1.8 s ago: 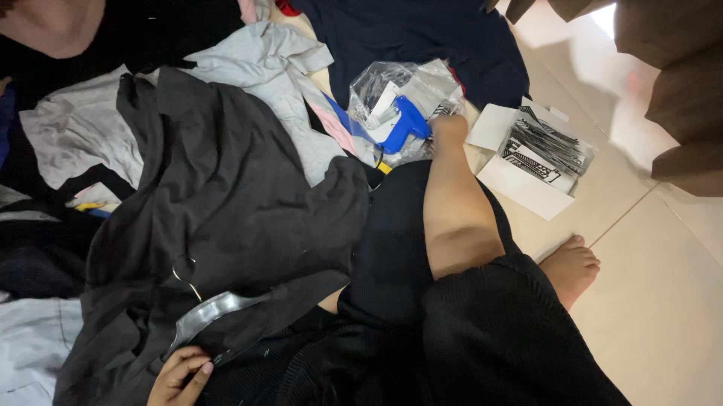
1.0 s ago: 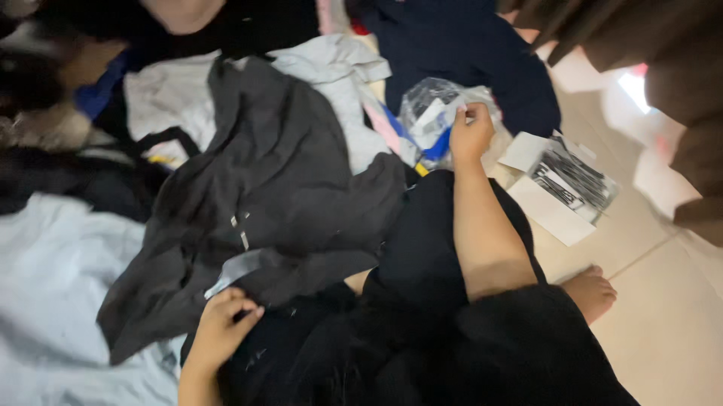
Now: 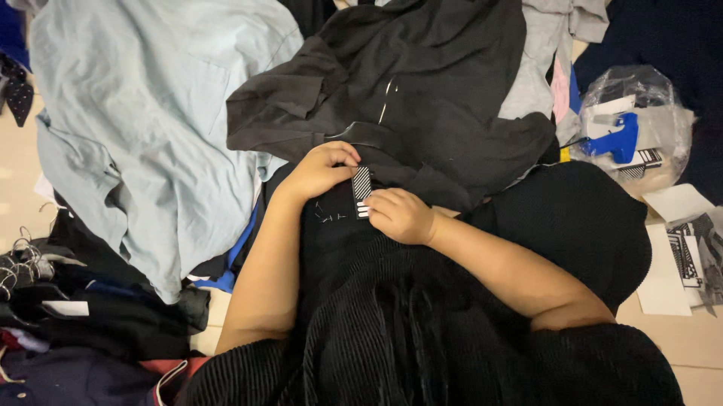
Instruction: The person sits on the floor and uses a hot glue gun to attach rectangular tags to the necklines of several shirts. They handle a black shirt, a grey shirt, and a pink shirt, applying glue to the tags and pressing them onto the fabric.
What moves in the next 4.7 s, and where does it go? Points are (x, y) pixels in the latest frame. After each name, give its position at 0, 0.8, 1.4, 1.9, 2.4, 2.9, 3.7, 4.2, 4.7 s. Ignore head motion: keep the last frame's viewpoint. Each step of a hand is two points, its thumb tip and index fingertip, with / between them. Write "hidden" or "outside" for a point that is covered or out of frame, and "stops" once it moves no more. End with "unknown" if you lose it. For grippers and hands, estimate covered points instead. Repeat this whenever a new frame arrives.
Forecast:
blue tagging gun: (616, 139) (624, 138) (662, 125) (435, 171) (413, 181) (406, 184) (397, 181) stops
charcoal black T-shirt on a hanger: (412, 90) (424, 85) (437, 82) (413, 90) (410, 88) (409, 93) (415, 94) stops
left hand: (359, 177)/(358, 178) (348, 181)/(349, 181) (359, 177)/(358, 173) (364, 182)/(362, 175) (361, 184)/(362, 173) (361, 182)/(363, 175) (362, 180)/(362, 174) (356, 175)/(357, 163) (362, 176)/(359, 171)
right hand: (366, 219)/(373, 220) (617, 134)/(615, 158) (633, 121)/(637, 132) (426, 191)/(430, 178) (409, 203)/(409, 181) (394, 214)/(400, 182) (393, 205)/(396, 179) (395, 198)/(392, 180) (396, 192)/(394, 182)

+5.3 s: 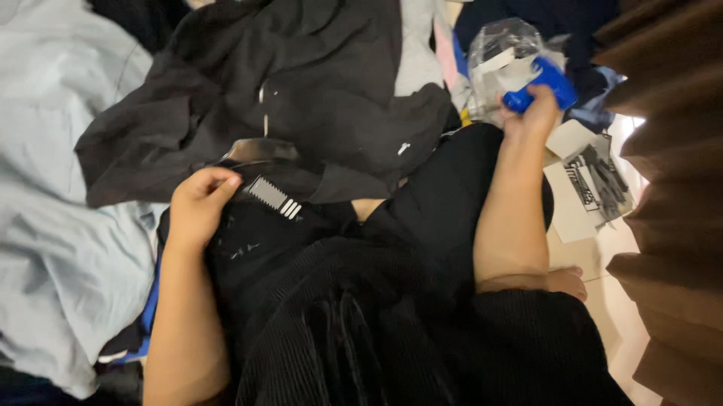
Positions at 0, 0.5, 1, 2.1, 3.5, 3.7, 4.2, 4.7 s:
blue tagging gun: (544, 86) (506, 120) stops
charcoal black T-shirt on a hanger: (282, 90) (285, 98) (263, 89) outside outside outside outside outside
black and white striped tag: (273, 196) (277, 198) (268, 162) hidden outside outside hidden hidden
left hand: (238, 186)/(239, 184) (243, 185)/(242, 181) (182, 187)/(192, 173) outside (57, 192)/(3, 209) (56, 192)/(0, 206) (146, 222)/(113, 214) (267, 274)/(214, 238)
right hand: (528, 86)/(532, 84) (397, 143)/(399, 139) (371, 129)/(377, 112) outside (116, 27)/(99, 2) (132, 43)/(120, 26) (319, 128)/(309, 127) (314, 226)/(307, 217)

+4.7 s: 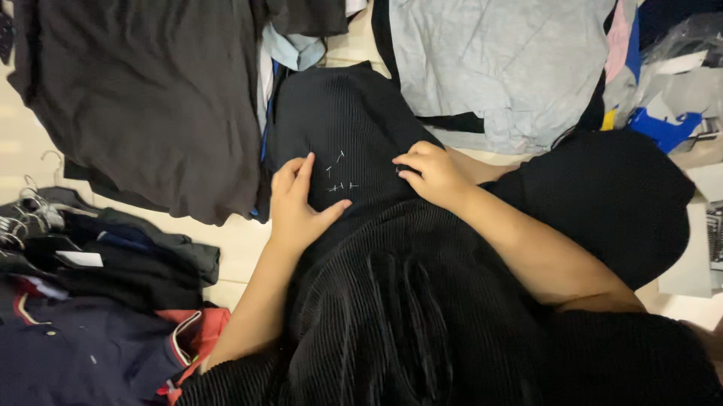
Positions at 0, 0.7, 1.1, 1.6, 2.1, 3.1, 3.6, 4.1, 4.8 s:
small white plastic fastener scraps: (340, 180) (341, 179) (356, 172) (360, 161) (383, 184) (399, 175) (400, 175) (429, 155) hidden
left hand: (346, 210)/(312, 160) (351, 203)/(327, 156) (359, 185)/(356, 163) (354, 173)/(349, 170) (380, 192)/(378, 191) (377, 177)/(375, 177) (395, 181)/(396, 167) (392, 179)/(390, 164) (411, 164)/(414, 153)
right hand: (401, 179)/(396, 169) (404, 177)/(401, 179) (389, 164)/(384, 174) (384, 173)/(382, 163) (387, 177)/(379, 176) (398, 160)/(382, 169) (394, 158)/(380, 169) (424, 138)/(410, 148) (424, 137)/(411, 144)

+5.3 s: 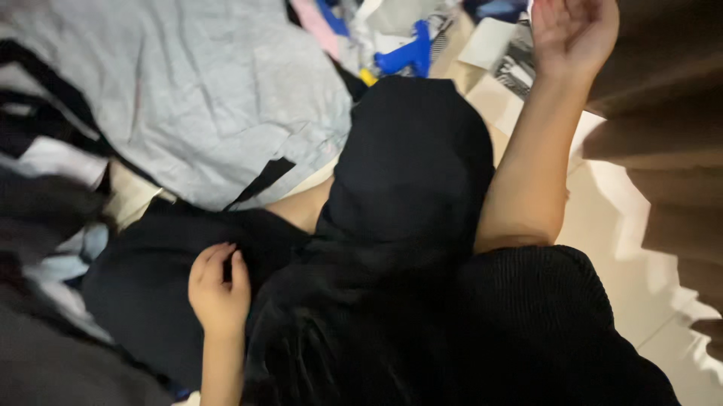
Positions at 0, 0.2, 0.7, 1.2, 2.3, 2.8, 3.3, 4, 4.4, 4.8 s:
light grey T-shirt on a hanger: (186, 85) (186, 85) (186, 85) (186, 85) (111, 240) (130, 261) (150, 246) outside (29, 306) (121, 292)
left hand: (234, 260)/(235, 255) (239, 257)/(239, 253) (243, 251)/(242, 248) (185, 187)/(150, 176) outside (180, 321)/(130, 318) (209, 306)/(154, 300) outside outside outside/(181, 403)
right hand: outside (579, 45)/(572, 35) (604, 25)/(561, 23) outside (346, 254)/(353, 252) (233, 192)/(243, 186) (220, 148)/(227, 147) outside (260, 269)/(237, 268) (297, 249)/(281, 252)

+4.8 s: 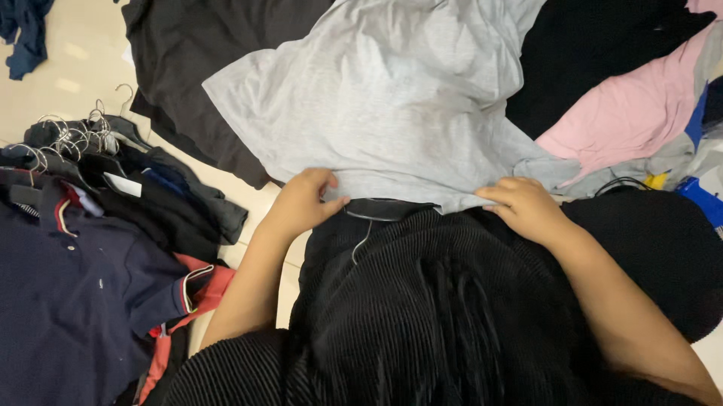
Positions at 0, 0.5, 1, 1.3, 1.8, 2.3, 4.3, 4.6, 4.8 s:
light grey T-shirt on a hanger: (395, 101) (396, 102) (419, 75) (419, 78) (427, 77) (480, 44) hidden (479, 38) (441, 51)
black and white striped tag: hidden hidden hidden hidden hidden hidden outside outside (688, 134)
left hand: (342, 209)/(336, 194) (326, 210)/(325, 204) (390, 153)/(385, 143) (403, 177)/(407, 159) (405, 176)/(408, 162) (394, 172)/(393, 167) unknown
right hand: (489, 213)/(476, 201) (494, 213)/(480, 202) (521, 190)/(506, 176) (511, 195)/(504, 173) (517, 199)/(511, 174) (512, 190)/(503, 169) outside outside (684, 147)/(687, 142)

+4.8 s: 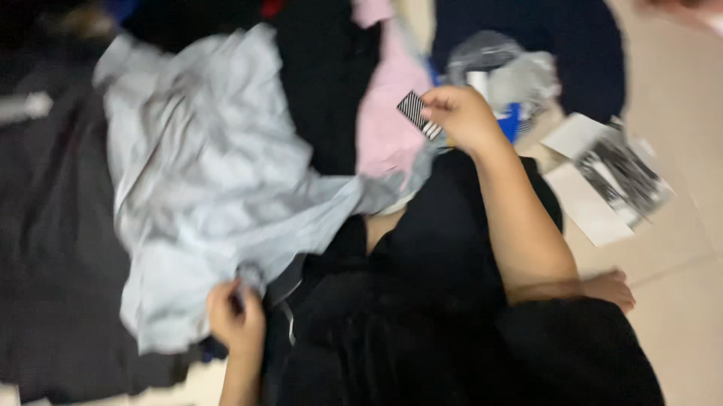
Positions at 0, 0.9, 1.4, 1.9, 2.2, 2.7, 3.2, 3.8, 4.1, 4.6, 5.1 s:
blue tagging gun: (509, 122) (509, 122) (503, 121) (514, 117) (513, 90) (321, 244) (320, 258) stops
light grey T-shirt on a hanger: (203, 186) (231, 180) (223, 157) (225, 160) (204, 178) (203, 214) (195, 226) (195, 235) (188, 236) (192, 239) (197, 240)
black and white striped tag: (419, 115) (292, 271) (276, 275) (274, 277) (280, 282) (280, 286) (280, 293) stops
left hand: (246, 294)/(240, 290) (271, 283)/(260, 269) (255, 283)/(244, 273) (253, 283)/(242, 270) (258, 289)/(249, 278) (267, 292)/(253, 280) (267, 299)/(254, 281) (264, 297)/(256, 282) (264, 301)/(253, 283) (262, 297)/(254, 284) (268, 297)/(260, 286)
right hand: (425, 124)/(424, 121) (326, 176)/(321, 168) (522, 118)/(521, 129) (513, 112)/(524, 136) (502, 89)/(536, 105) (329, 267)/(332, 242) (328, 286)/(313, 245) (331, 283)/(318, 242) (328, 284)/(320, 252) (325, 284)/(322, 257) (322, 275)/(320, 255)

